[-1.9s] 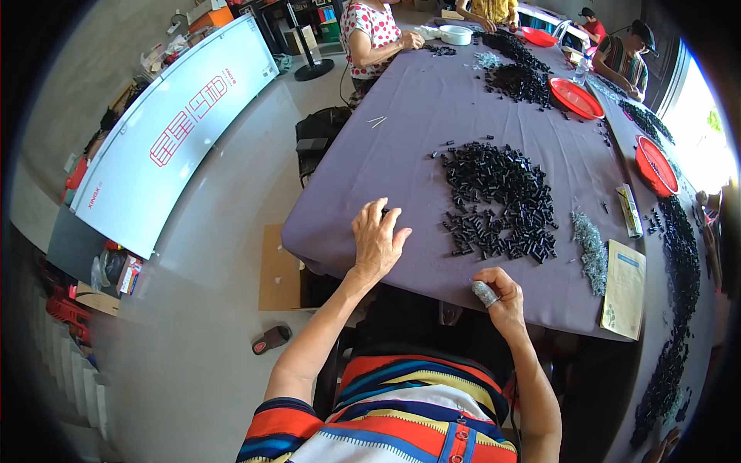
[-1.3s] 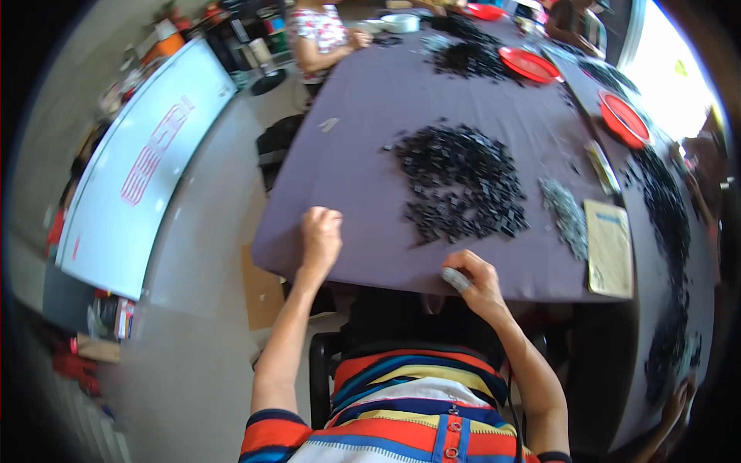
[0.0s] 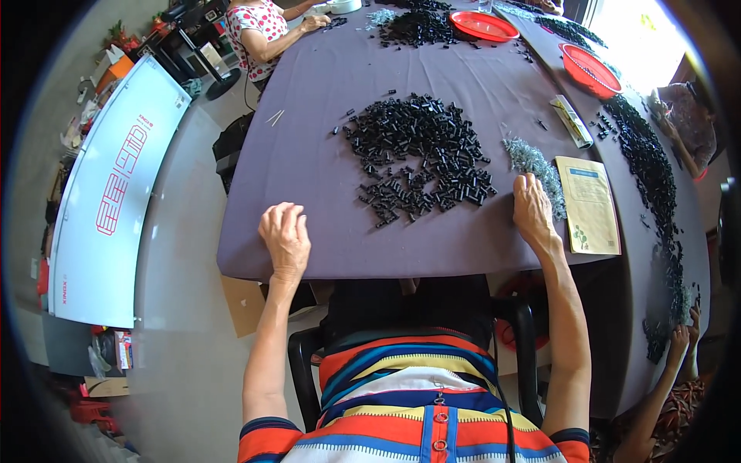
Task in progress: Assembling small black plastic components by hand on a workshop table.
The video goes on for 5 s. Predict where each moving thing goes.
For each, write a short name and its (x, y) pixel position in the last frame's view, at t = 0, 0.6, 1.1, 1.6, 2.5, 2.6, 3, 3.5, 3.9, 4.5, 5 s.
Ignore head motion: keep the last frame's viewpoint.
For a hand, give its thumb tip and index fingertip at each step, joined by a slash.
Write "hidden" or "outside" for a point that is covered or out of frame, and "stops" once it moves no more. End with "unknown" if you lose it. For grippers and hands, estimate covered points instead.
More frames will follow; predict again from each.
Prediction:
small black plastic cap: hidden hidden hidden (404, 222) (415, 256) (415, 257) (412, 257) (409, 256) (368, 237) (372, 235) (394, 231)
left hand: (303, 216)/(301, 210) (465, 201)/(467, 195) (458, 201)/(458, 196) (405, 226)/(400, 207) (410, 259)/(414, 253) (410, 259)/(414, 253) (411, 262)/(416, 255) (402, 254)/(406, 246) (358, 232)/(363, 230) (359, 231)/(365, 230) (382, 224)/(385, 219)
right hand: (522, 194)/(519, 188) (510, 210)/(510, 198) (507, 212)/(506, 200) (488, 216)/(487, 205) (436, 265)/(421, 251) (435, 266)/(421, 252) (436, 265)/(422, 252) (414, 264)/(416, 257) (403, 231)/(384, 223) (407, 223)/(384, 211) (408, 240)/(406, 228)

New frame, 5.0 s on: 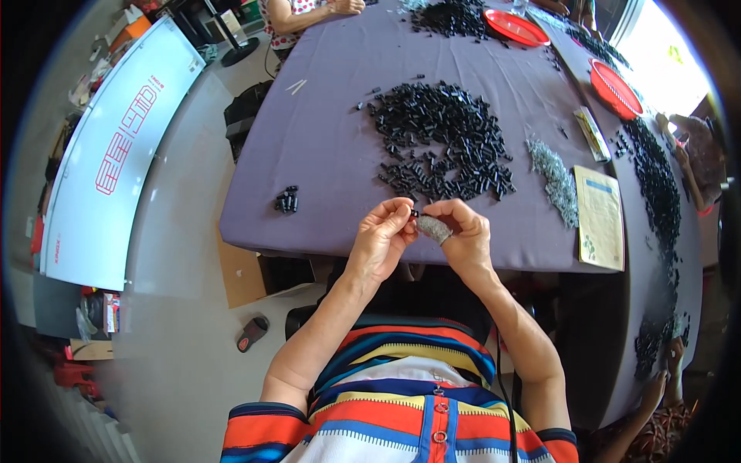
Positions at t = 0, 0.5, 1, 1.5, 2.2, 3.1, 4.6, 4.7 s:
small black plastic cap: (415, 214) (428, 209) (426, 221) (430, 224) (430, 227) (427, 234) (438, 242) (438, 242)
left hand: (403, 205)/(406, 201) (418, 203)/(423, 197) (419, 217)/(422, 205) (422, 226)/(424, 208) (425, 227)/(424, 216) (418, 228)/(413, 209) (429, 239)/(430, 221) (429, 239)/(430, 221)
right hand: (427, 225)/(427, 213) (435, 227)/(436, 217) (438, 240)/(436, 225) (445, 239)/(446, 227) (443, 244)/(445, 233) (433, 252)/(434, 222) (426, 255)/(432, 235) (426, 255)/(432, 235)

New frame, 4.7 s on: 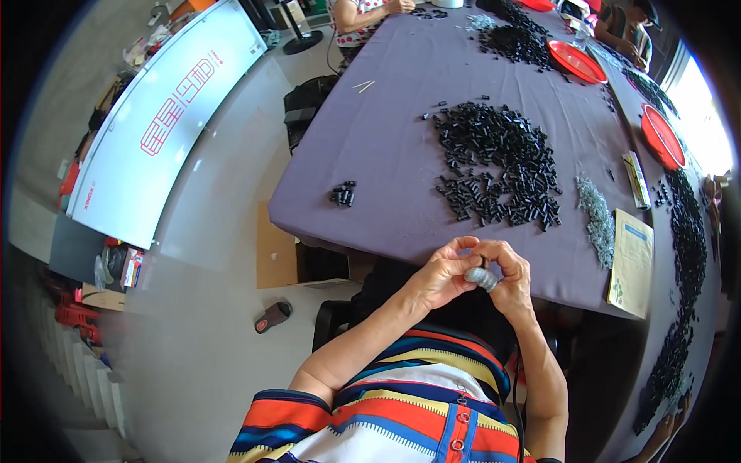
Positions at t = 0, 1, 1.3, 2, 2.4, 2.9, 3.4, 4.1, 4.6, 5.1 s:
small bunch of black plastic parts: (343, 194) hidden hidden hidden hidden (296, 204) hidden hidden hidden hidden
left hand: (474, 255)/(476, 239) (375, 192)/(354, 175) (359, 180)/(348, 178) (346, 185)/(339, 186) (359, 195)/(343, 201) (285, 180)/(290, 195) (277, 230)/(292, 238) (261, 211)/(255, 209) (449, 221)/(453, 215) (464, 232)/(466, 228)
right hand: (469, 271)/(478, 252) (478, 256)/(481, 244) (476, 258)/(480, 247) (477, 261)/(479, 249) (478, 261)/(479, 248) (481, 261)/(480, 249) (486, 262)/(482, 250) (478, 263)/(481, 252) (581, 238)/(581, 233) (590, 241)/(590, 234)

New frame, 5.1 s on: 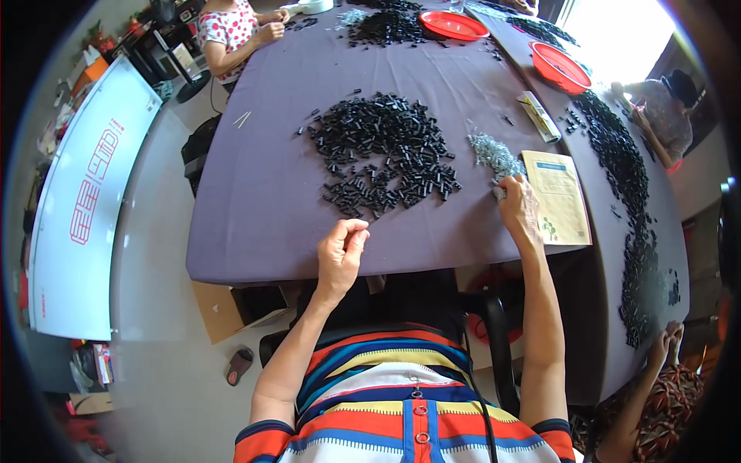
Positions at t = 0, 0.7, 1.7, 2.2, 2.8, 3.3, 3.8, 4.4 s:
left hand: (363, 231)/(364, 226) (369, 232)/(371, 228) (422, 179)/(418, 175) (376, 169)/(369, 170) (350, 175)/(346, 177) (399, 186)/(397, 185) (435, 193)/(431, 189) (433, 206)/(440, 193)
right hand: (505, 193)/(502, 186) (485, 200)/(484, 192) (479, 203)/(478, 194) stops

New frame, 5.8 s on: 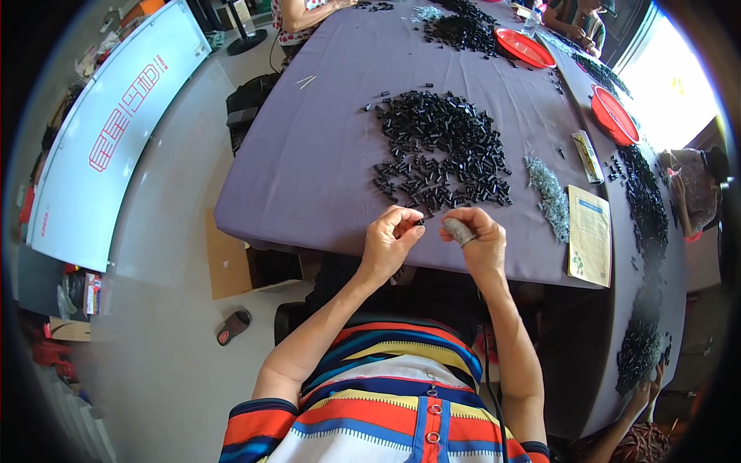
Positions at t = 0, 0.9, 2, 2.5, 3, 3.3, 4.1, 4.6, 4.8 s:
right hand: (450, 221)/(448, 215) (445, 223)/(445, 224) (431, 235)/(434, 222) (459, 222)/(457, 208) (497, 211)/(491, 199) (499, 211)/(491, 196) (489, 208)/(479, 195) (480, 214)/(469, 207) (479, 219)/(472, 205)

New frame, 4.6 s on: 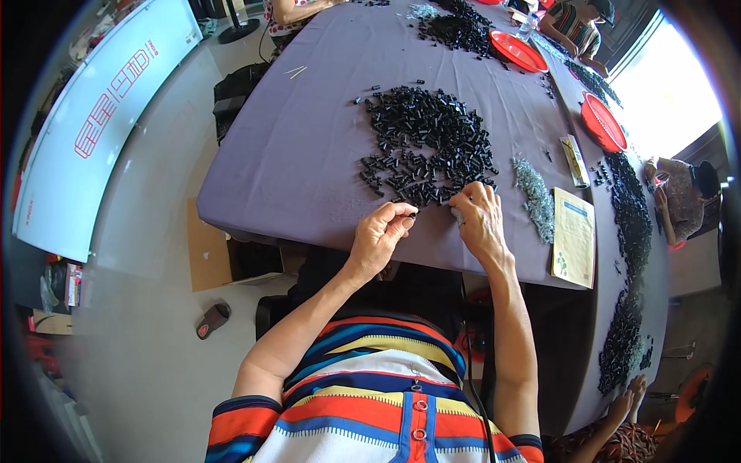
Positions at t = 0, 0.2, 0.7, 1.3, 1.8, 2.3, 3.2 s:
right hand: (464, 211)/(454, 204) (464, 216)/(457, 202) (437, 230)/(429, 217) (430, 237)/(425, 221) (427, 238)/(421, 223) (420, 235)/(414, 221) (404, 247)/(408, 220)

